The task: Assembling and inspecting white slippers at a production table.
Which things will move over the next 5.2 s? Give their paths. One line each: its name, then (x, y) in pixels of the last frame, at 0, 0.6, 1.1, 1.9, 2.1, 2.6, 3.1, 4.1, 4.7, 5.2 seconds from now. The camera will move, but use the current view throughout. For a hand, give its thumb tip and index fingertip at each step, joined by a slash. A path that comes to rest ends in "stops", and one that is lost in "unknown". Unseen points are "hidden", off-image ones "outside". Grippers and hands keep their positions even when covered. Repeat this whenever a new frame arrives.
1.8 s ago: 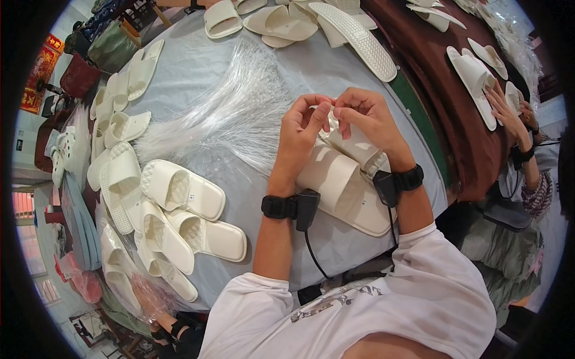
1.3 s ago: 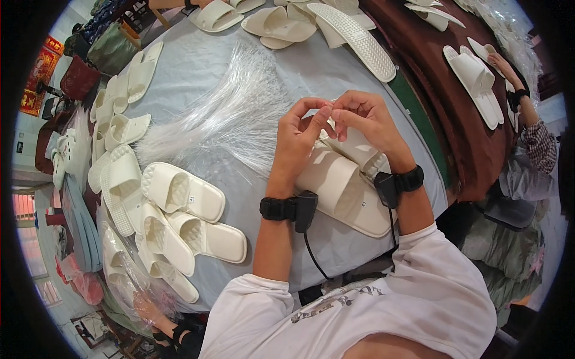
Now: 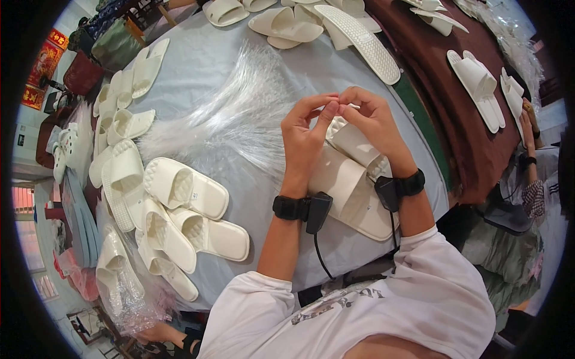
white slipper: (347, 193) (347, 193) (347, 193) (347, 148) (187, 204) (151, 222) (168, 199) stops
white slipper: (361, 151) (361, 151) (361, 151) (381, 75) (200, 97) (148, 164) (153, 159) stops
white slipper: (473, 89) (473, 89) (473, 89) (473, 89) (473, 89) (473, 89) (460, 82) (343, 172) stops
white slipper: (487, 88) (487, 88) (487, 88) (487, 88) (487, 88) (487, 88) (479, 77) (383, 152) (381, 159) (381, 159)
clear plastic tie: hidden hidden hidden hidden hidden hidden hidden hidden (291, 89) (319, 83)
left hand: (333, 105)/(335, 99) (325, 97)/(330, 96) (328, 103)/(332, 102) (266, 86)/(291, 83) (290, 104)/(306, 106) (310, 104)/(319, 111) (299, 97)/(312, 107) (274, 106)/(270, 92) (276, 103)/(271, 94) (281, 95)/(279, 93)
right hand: (340, 109)/(336, 106) (340, 114)/(338, 112) (386, 168)/(390, 140) (404, 126)/(412, 85) (213, 172)/(177, 141) (169, 211)/(156, 202) (467, 85)/(468, 75) (387, 154)/(381, 147) (305, 87)/(304, 81) (365, 80)/(368, 80)

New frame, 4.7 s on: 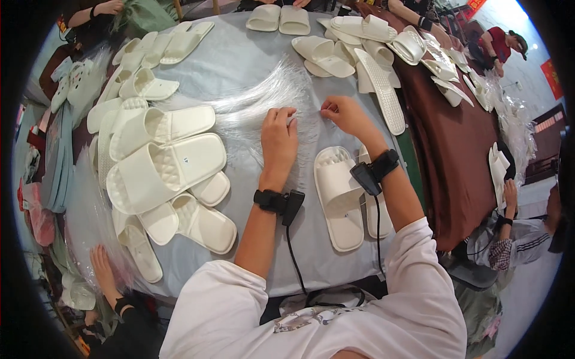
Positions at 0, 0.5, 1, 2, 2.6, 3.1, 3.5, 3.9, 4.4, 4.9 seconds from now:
white slipper: (338, 196) (338, 196) (338, 196) (339, 197) (338, 196) (338, 195) (331, 212) stops
clear plastic tie: (310, 112) (342, 114) (403, 133) (359, 183) (353, 182) (338, 192) (315, 128) (368, 179) (366, 183) (368, 190)
left hand: (294, 120)/(293, 110) (303, 114)/(302, 112) (334, 135)/(337, 132) (338, 156)/(338, 153) (338, 160)/(339, 158) (340, 161)/(341, 158) (311, 110)/(314, 105) (363, 181)/(368, 174) (363, 183)/(369, 177) (362, 185)/(366, 179)
right hand: (322, 114)/(322, 109) (381, 123)/(384, 124) (487, 159)/(484, 160) (373, 213)/(378, 214) (356, 191)/(357, 190) (342, 197)/(345, 195) (377, 214)/(373, 201) (372, 185)/(370, 183) (361, 191)/(360, 191) (369, 199)/(369, 197)

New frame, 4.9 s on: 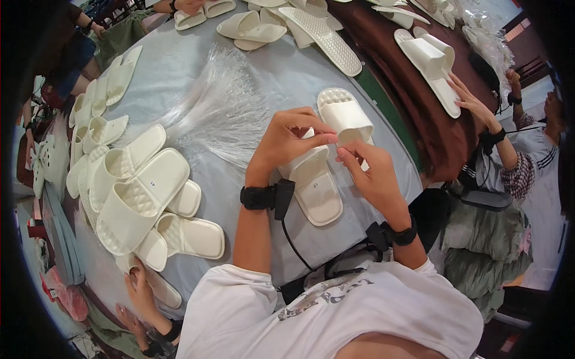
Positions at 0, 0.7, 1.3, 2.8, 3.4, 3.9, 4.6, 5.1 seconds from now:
white slipper: (348, 127) (338, 136) (342, 141) (326, 143) stops
clear plastic tie: (338, 143) (299, 119) (312, 128) (291, 87) (292, 92) (291, 94) stops
left hand: (330, 140)/(332, 132) (306, 110)/(306, 97) (310, 132)/(316, 123) (288, 97)/(287, 86) (286, 97)/(285, 93) stops
right hand: (342, 152)/(343, 150) (350, 144)/(352, 142) (342, 150)/(335, 137) (300, 85)/(295, 89) (302, 88)/(295, 92) (299, 94)/(295, 98) (298, 93)/(294, 95) (295, 95)/(290, 95)

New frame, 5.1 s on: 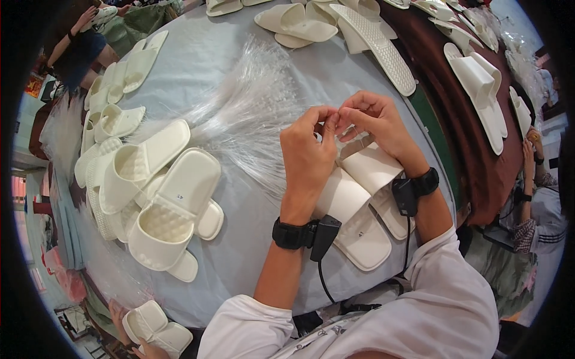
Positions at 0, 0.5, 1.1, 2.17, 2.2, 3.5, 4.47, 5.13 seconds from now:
white slipper: (349, 213) (349, 213) (349, 213) (349, 213) (349, 213) (355, 202) (146, 258) (181, 287)
white slipper: (376, 177) (376, 177) (376, 177) (376, 177) (376, 177) (374, 156) (116, 190) (128, 211)
clear plastic tie: (339, 112) (344, 110) (350, 116) (354, 118) (354, 119) hidden hidden hidden
left hand: (337, 115)/(334, 112) (341, 114)/(339, 110) (349, 123)/(344, 116) (351, 122)/(345, 126) (352, 122)/(346, 128) (355, 104)/(359, 100) (332, 113)/(342, 123) (333, 111)/(341, 124)
right hand: (346, 112)/(338, 110) (350, 113)/(351, 97) (351, 116)/(369, 100) (354, 115)/(372, 107) (354, 115)/(372, 107) (379, 191)/(379, 185) (141, 227)/(132, 217) (478, 93)/(479, 84)

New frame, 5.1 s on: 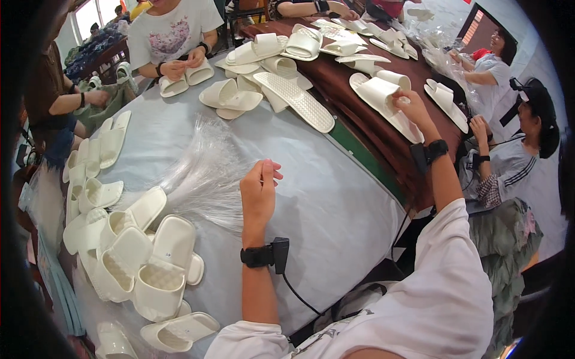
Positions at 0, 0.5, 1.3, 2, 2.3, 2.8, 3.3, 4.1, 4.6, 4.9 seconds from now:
white slipper: (383, 104) (377, 97) (316, 199) (292, 205) stops
white slipper: (398, 87) (393, 81) (334, 162) (317, 178) stops
clear plastic tie: hidden hidden hidden hidden hidden (235, 161) (260, 142) (317, 137) (297, 172) (305, 182)
left hand: (269, 161)/(279, 170) (265, 162)/(275, 170) (233, 174)/(229, 164) (233, 173)/(229, 169) (232, 168)/(228, 165) (234, 164)/(232, 161) (228, 169)/(226, 165) (248, 166)/(247, 160) (288, 177)/(289, 170) (292, 178)/(292, 170)
right hand: (396, 103)/(395, 95) (397, 97)/(391, 92) (343, 188)/(334, 177) (326, 193)/(321, 185) (288, 171)/(285, 164) (239, 163)/(240, 163) (296, 117)/(290, 122) (422, 100)/(414, 100) (305, 180)/(310, 170) (316, 188)/(322, 184)

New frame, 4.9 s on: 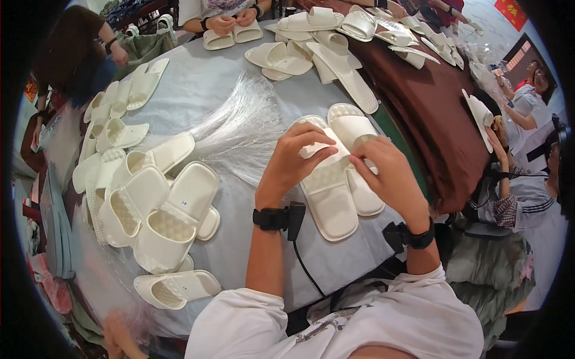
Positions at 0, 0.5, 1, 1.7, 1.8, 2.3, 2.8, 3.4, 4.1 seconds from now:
white slipper: (325, 180) (326, 178) (326, 189) (325, 189) (325, 188) (325, 189) (325, 189) (319, 185) (327, 210)
clear plastic tie: (343, 154) (347, 168) (325, 167) (297, 140) (295, 140) (296, 137) (296, 137) (288, 135) (329, 159)
left hand: (330, 149)/(333, 140) (318, 138)/(315, 131) (315, 142)/(310, 141) (311, 138)/(305, 131) (304, 133)/(301, 129) (301, 136)/(300, 134) (303, 136)/(299, 129) (278, 116)/(281, 111) (321, 153)/(317, 145)
right hand: (354, 163)/(360, 160) (375, 199)/(378, 198) (333, 178)/(337, 178) (333, 177)/(333, 180) (334, 177)/(333, 178) (335, 176)/(332, 175) (328, 182)/(332, 182) (368, 141)/(357, 136) (357, 161)/(343, 165)

